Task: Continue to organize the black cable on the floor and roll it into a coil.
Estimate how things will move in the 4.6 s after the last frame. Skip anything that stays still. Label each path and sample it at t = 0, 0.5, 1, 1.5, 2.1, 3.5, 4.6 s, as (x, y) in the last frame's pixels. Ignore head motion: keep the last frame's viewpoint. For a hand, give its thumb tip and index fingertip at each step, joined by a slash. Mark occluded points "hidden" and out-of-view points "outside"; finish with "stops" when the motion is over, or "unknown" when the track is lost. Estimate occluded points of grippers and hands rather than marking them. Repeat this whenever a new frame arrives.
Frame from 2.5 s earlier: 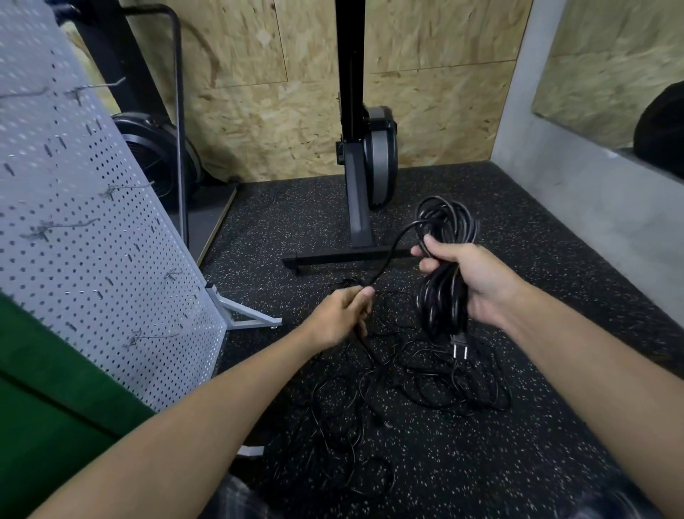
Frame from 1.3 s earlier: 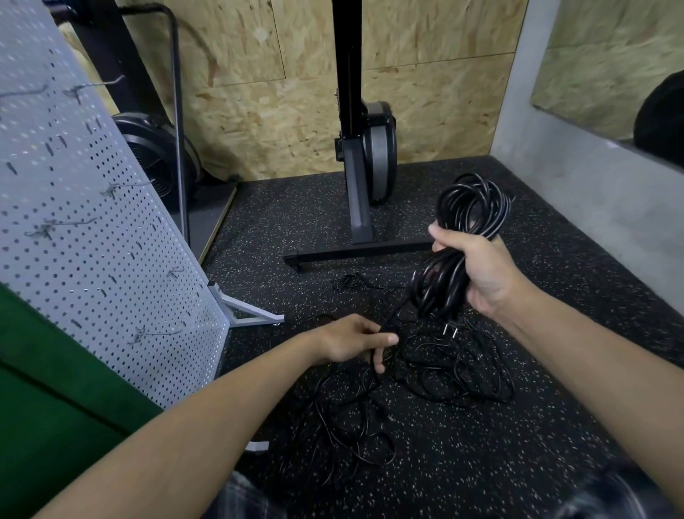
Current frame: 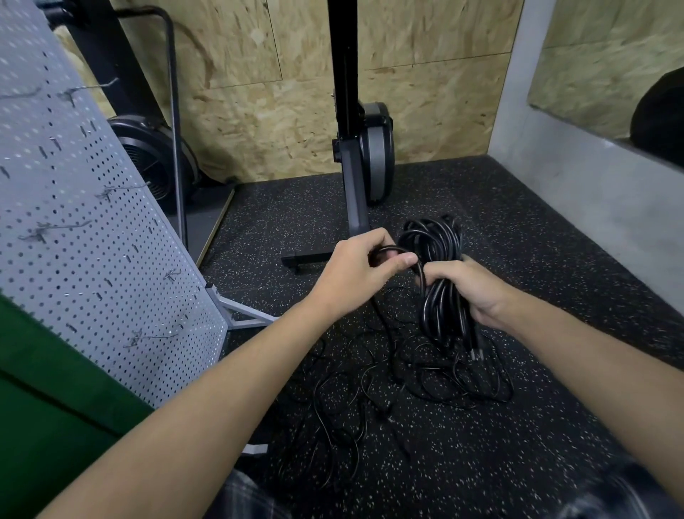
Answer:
thick black power cable: (440, 280) (423, 307) (439, 269) (452, 283) (444, 323) (438, 284) (442, 311)
left hand: (413, 258)/(390, 267) (425, 258)/(387, 259) (391, 295)/(383, 314) (383, 246)/(387, 270) (397, 204)/(399, 210) (419, 311)/(400, 331) (433, 311)/(423, 301)
right hand: (419, 283)/(424, 285) (381, 316)/(393, 298) (422, 286)/(401, 268) (428, 291)/(437, 283) (421, 342)/(416, 349) (413, 300)/(422, 256) (449, 339)/(417, 283)

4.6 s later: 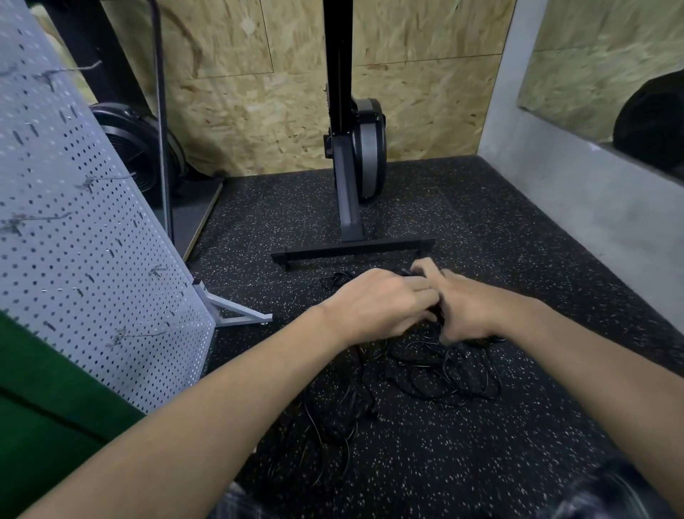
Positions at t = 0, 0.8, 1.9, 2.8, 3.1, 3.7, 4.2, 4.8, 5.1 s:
thick black power cable: (438, 310) (409, 303) (396, 258) (400, 312) (393, 273) (417, 296) (398, 322) (423, 257) (410, 323)
left hand: (429, 310)/(420, 299) (398, 276)/(352, 289) (374, 287)/(381, 311) (401, 287)/(375, 281) (392, 284)/(385, 295) (401, 308)/(394, 303) (394, 292)/(380, 291) (399, 300)/(390, 330) (402, 311)/(385, 306)
right hand: (444, 337)/(412, 281) (430, 313)/(401, 264) (400, 279)/(393, 241) (414, 332)/(399, 310) (398, 315)/(402, 286) (422, 314)/(421, 284) (410, 358)/(407, 318) (420, 287)/(442, 252) (418, 350)/(418, 307)

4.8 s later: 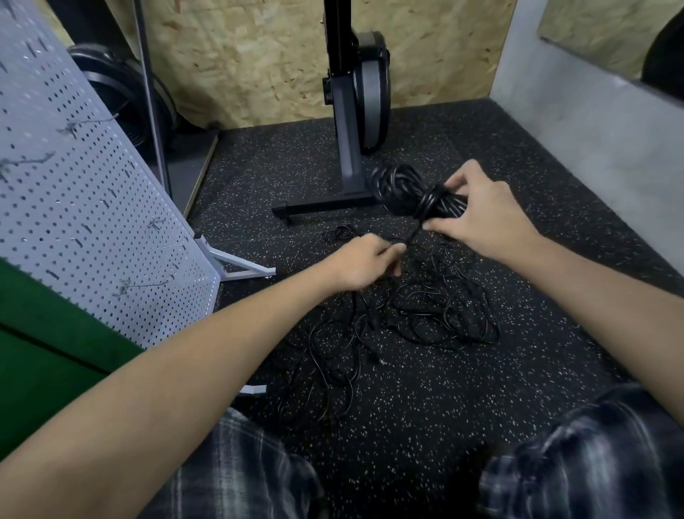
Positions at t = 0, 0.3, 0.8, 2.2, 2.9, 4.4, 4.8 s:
thick black power cable: (425, 199) (410, 267) (397, 245) (406, 233) (438, 209) (437, 236) (442, 219)
left hand: (400, 245)/(391, 274) (403, 254)/(386, 250) (385, 230)/(390, 252) (386, 232)/(392, 243) (413, 258)/(413, 239) (392, 202)/(393, 187) (385, 203)/(375, 191)
right hand: (422, 230)/(446, 193) (418, 294)/(420, 251) (410, 281)/(415, 238) (419, 273)/(428, 237) (430, 239)/(436, 196) (413, 247)/(425, 217) (420, 221)/(426, 193)

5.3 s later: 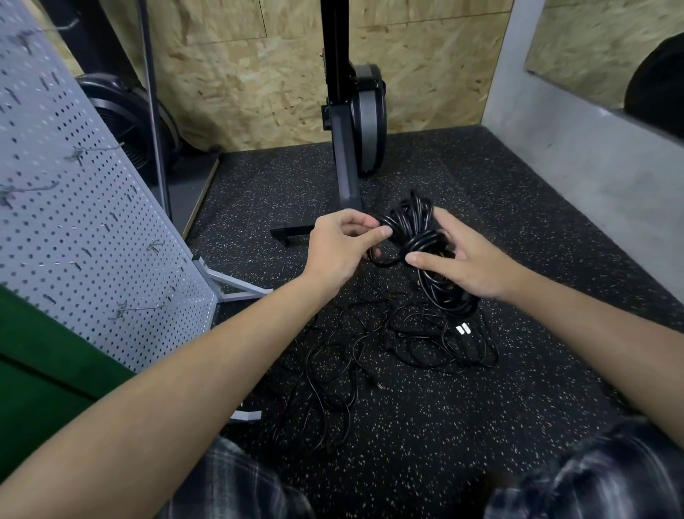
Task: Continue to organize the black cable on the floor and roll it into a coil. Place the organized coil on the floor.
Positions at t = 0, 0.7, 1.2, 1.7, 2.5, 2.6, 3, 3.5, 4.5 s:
thick black power cable: (427, 248) (424, 253) (420, 262) (424, 274) (422, 290) (423, 288) (421, 283) (400, 292) (325, 302)
left hand: (387, 232)/(374, 234) (388, 234)/(379, 240) (379, 243)/(380, 238) (387, 259)/(387, 257) (380, 287)/(423, 239) (385, 292)/(412, 246) (394, 308)/(394, 256) (362, 281)/(376, 267) (328, 331)/(313, 297)
right hand: (408, 254)/(407, 213) (411, 263)/(404, 237) (400, 273)/(395, 229) (401, 290)/(406, 242) (403, 318)/(401, 252) (411, 317)/(405, 264) (423, 307)/(410, 259) (402, 310)/(391, 263) (335, 317)/(330, 263)

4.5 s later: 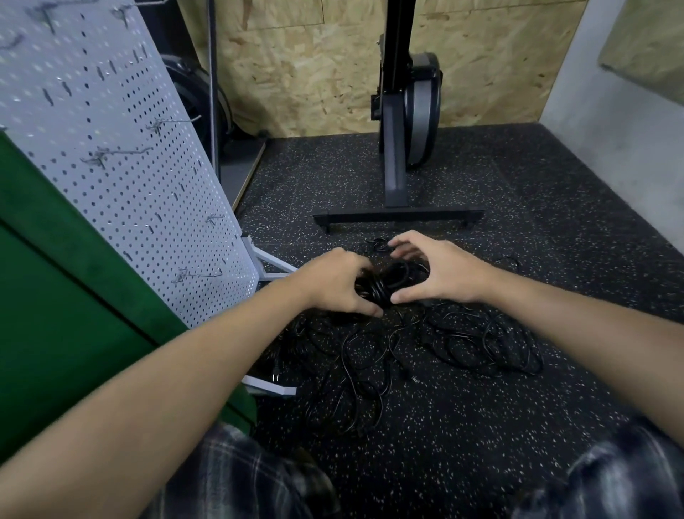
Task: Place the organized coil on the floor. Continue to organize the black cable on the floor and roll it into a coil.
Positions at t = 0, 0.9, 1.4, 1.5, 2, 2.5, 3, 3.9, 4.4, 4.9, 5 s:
thick black power cable: (385, 285) (270, 308) (285, 317) (286, 323) (286, 323) (286, 323) hidden hidden hidden hidden hidden
thin black power cable: (361, 369) (361, 369) (361, 369) (361, 369) (378, 364) (413, 353) (415, 304) (400, 307) (411, 307) stops
left hand: (381, 315)/(366, 280) (286, 312)/(257, 309) (295, 331)/(264, 312) (298, 331)/(280, 305) (364, 358)/(355, 334) (399, 340)/(406, 328) (415, 275)/(426, 267) (404, 248)/(403, 238) (400, 248)/(414, 228) (420, 238)/(440, 228) (423, 243)/(442, 233)
right hand: (392, 302)/(388, 248) (344, 327)/(344, 297) (363, 328)/(365, 303) (365, 329)/(368, 303) (386, 340)/(387, 319) (423, 340)/(419, 319) (446, 289)/(439, 271) (442, 287)/(440, 285) (473, 295)/(468, 265) (461, 276)/(466, 259) (449, 262)/(456, 245)

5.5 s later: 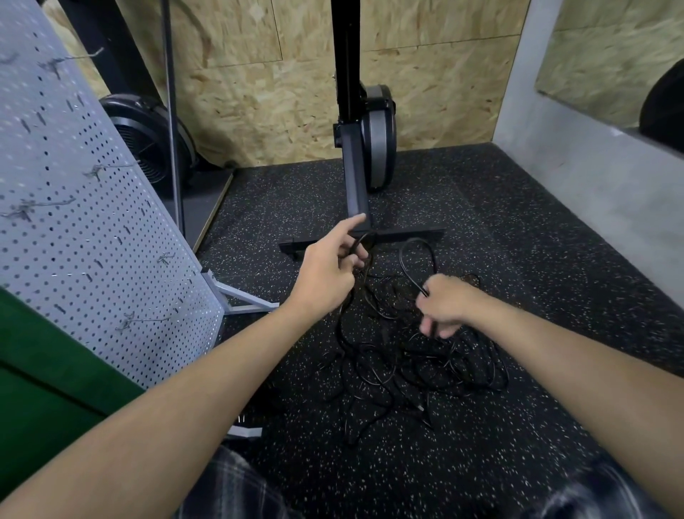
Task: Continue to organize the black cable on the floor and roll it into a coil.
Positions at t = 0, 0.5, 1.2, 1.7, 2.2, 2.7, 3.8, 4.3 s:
thin black power cable: (374, 332) (376, 325) (371, 325) (370, 313) (368, 318) stops
left hand: (346, 259)/(365, 222) (349, 250)/(371, 229) (364, 286)/(373, 269) (369, 273)/(375, 272) (370, 255)/(368, 250) (368, 318)/(369, 302) (354, 272)/(361, 280) (343, 261)/(353, 266)
right hand: (421, 303)/(420, 305) (401, 294)/(417, 254) (414, 220)/(407, 216) (422, 218)/(396, 210) (375, 308)/(405, 214) (398, 240)/(402, 246) (445, 274)/(468, 256) (475, 349)/(491, 338)

